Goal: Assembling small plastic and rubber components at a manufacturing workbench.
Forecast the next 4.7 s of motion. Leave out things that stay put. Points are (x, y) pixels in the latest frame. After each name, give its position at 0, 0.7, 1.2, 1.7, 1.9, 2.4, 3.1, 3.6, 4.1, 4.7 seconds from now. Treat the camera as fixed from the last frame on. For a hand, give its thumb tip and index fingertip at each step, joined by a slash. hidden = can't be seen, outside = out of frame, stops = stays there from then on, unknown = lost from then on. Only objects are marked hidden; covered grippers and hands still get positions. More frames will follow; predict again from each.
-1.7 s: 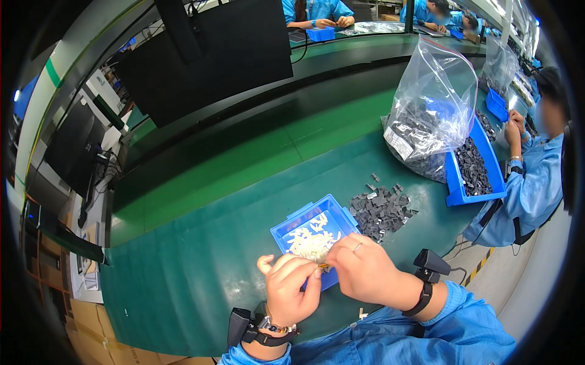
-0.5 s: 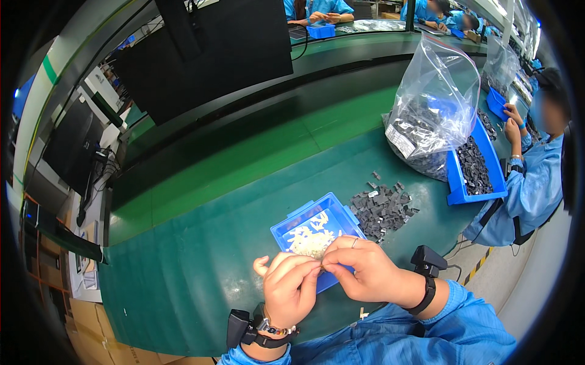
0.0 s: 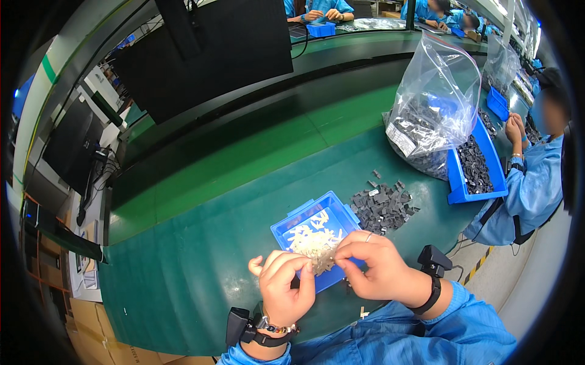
small black part with amber flex strip: (311, 263) (325, 272) (325, 267) (305, 268) (317, 268) (319, 273) (324, 271) (325, 267) (332, 269) (330, 270)
small dark grey rubber cover: hidden hidden hidden hidden hidden hidden hidden (328, 273) (340, 273) (336, 265)
left hand: (311, 263)/(311, 266) (321, 278)/(321, 273) (317, 273)/(318, 268) (307, 271)/(306, 271) (314, 271)/(311, 272) (314, 274)/(313, 275) (321, 274)/(319, 274) (328, 278)/(324, 268) (316, 273)/(325, 270) (317, 270)/(323, 269)
right hand: (341, 264)/(336, 260) (344, 280)/(333, 274) (333, 273)/(332, 266) (397, 224)/(398, 213) (421, 216)/(423, 191) (418, 213)/(419, 189) (417, 206)/(423, 168) (333, 276)/(340, 224) (345, 276)/(343, 274) (335, 275)/(334, 271)

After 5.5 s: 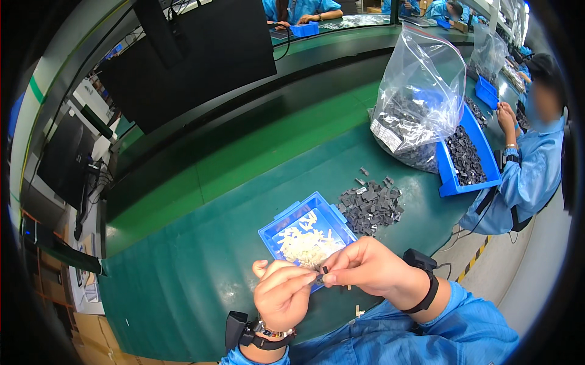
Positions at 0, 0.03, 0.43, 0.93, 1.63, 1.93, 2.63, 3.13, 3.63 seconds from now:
small dark grey rubber cover: (325, 270) (323, 272) (319, 279) (317, 281) hidden hidden hidden hidden hidden
small flex part with cream backing: hidden hidden hidden hidden hidden hidden (345, 279) (310, 266) (308, 266)
left hand: (309, 277)/(312, 277) (310, 278)/(313, 278) (307, 277)/(309, 279) (307, 271)/(310, 274) (324, 276)/(313, 272) (311, 270)/(311, 270) (323, 282)/(319, 279) (317, 276)/(312, 269) (308, 271)/(310, 271)
right hand: (328, 281)/(328, 280) (330, 283)/(331, 281) (324, 285)/(323, 280) (321, 289)/(311, 277) (462, 174)/(466, 160) (398, 273)/(396, 262) (351, 288)/(350, 284) (324, 278)/(310, 271) (321, 277)/(313, 269)

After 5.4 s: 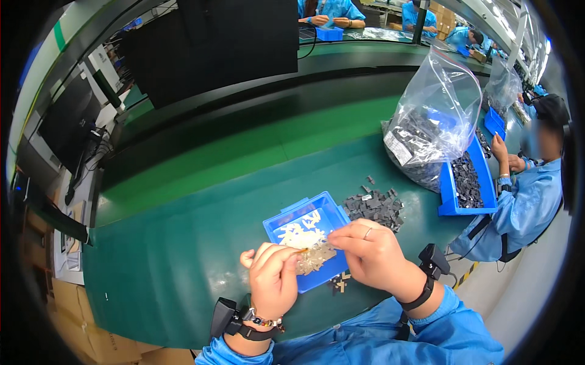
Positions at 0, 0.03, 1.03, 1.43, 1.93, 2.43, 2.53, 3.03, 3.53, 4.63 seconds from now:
small flex part with cream backing: (303, 251) (303, 253) (316, 264) (314, 266) (311, 268) (309, 260) (308, 258) (315, 276) (316, 269) (302, 270)
left hand: (293, 255)/(297, 258) (295, 256)/(299, 259) (311, 266)/(312, 264) (309, 271)/(309, 274) (306, 272)/(305, 274) (299, 265)/(303, 265) (301, 265)/(304, 263) (312, 274)/(311, 279) (313, 276)/(313, 271) (301, 277)/(302, 269)
right hand: (340, 249)/(333, 242) (337, 253)/(329, 245) (323, 265)/(320, 263) (323, 269)/(320, 267) (319, 270)/(318, 269) (335, 256)/(333, 255) (338, 259)/(334, 255) (337, 280)/(325, 277) (319, 275)/(322, 269) (406, 214)/(401, 195)

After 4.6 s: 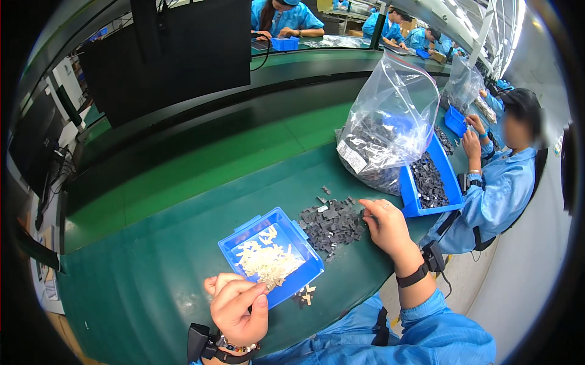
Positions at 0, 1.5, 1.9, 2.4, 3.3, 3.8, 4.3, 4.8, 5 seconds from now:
small flex part with cream backing: (266, 287) (283, 282) (282, 283) (285, 288) (284, 301) (297, 298) hidden hidden hidden
small dark grey rubber cover: hidden (290, 279) (287, 282) (289, 283) (289, 303) (300, 300) hidden hidden hidden
left hand: (266, 294)/(265, 286) (270, 287)/(277, 281) (268, 286)/(276, 281) (274, 290)/(279, 285) (277, 295)/(282, 293) (283, 300)/(279, 296) (277, 289)/(278, 286) (274, 284)/(276, 278) (275, 284)/(277, 279)
right hand: (368, 220)/(361, 202) (290, 287)/(289, 284) (289, 288)/(287, 284) (291, 292)/(292, 290) (296, 309)/(285, 300) (317, 296)/(314, 288) (432, 195)/(433, 184) (315, 304)/(311, 293) (315, 302)/(314, 296)

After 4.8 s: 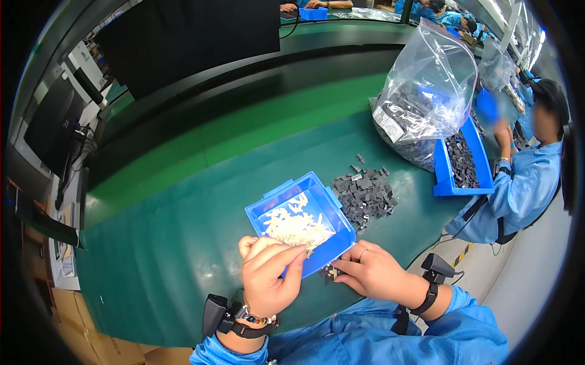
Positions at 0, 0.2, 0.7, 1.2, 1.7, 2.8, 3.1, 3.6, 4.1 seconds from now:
small flex part with cream backing: (334, 272) (337, 274) (339, 269) (332, 272) (326, 270) (305, 252) (306, 248) (308, 249) (293, 242)
left hand: (300, 256)/(304, 249) (302, 256)/(305, 250) (315, 265)/(316, 259) (320, 275)/(318, 275) (313, 270)/(313, 272) (298, 258)/(303, 259) (298, 257)/(302, 258) (299, 259)/(303, 255) (284, 245)/(286, 243)
right hand: (340, 280)/(337, 268) (340, 279)/(340, 271) (347, 271)/(344, 267) (339, 270)/(335, 268) (334, 277)/(332, 268) (322, 267)/(310, 253) (321, 261)/(313, 252) (321, 259)/(314, 252) (327, 240)/(322, 231)

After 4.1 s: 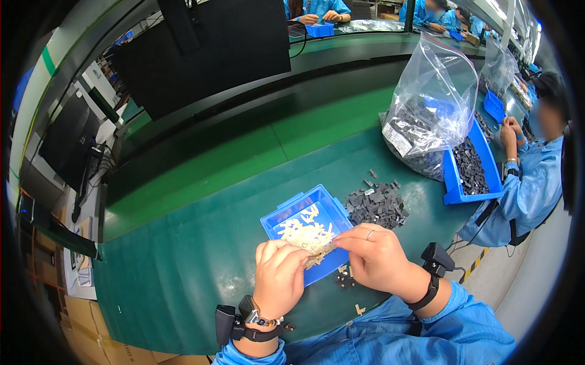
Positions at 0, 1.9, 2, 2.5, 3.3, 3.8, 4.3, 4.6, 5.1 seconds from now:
small flex part with cream backing: (310, 255) (319, 266) (315, 265) (306, 263) (317, 271) (318, 273) (309, 261) (316, 259) (328, 267)
left hand: (302, 258)/(304, 256) (310, 267)/(311, 269) (311, 268)/(312, 271) (303, 266)/(305, 270) (313, 274)/(312, 275) (314, 276)/(310, 276) (307, 270)/(305, 264) (312, 266)/(311, 262) (322, 275)/(323, 271)
right hand: (342, 252)/(337, 244) (329, 266)/(326, 263) (325, 268)/(322, 266) (331, 260)/(331, 258) (333, 280)/(324, 273) (323, 279)/(325, 272) (374, 273)/(376, 249) (391, 229)/(396, 200) (390, 221)/(395, 192)

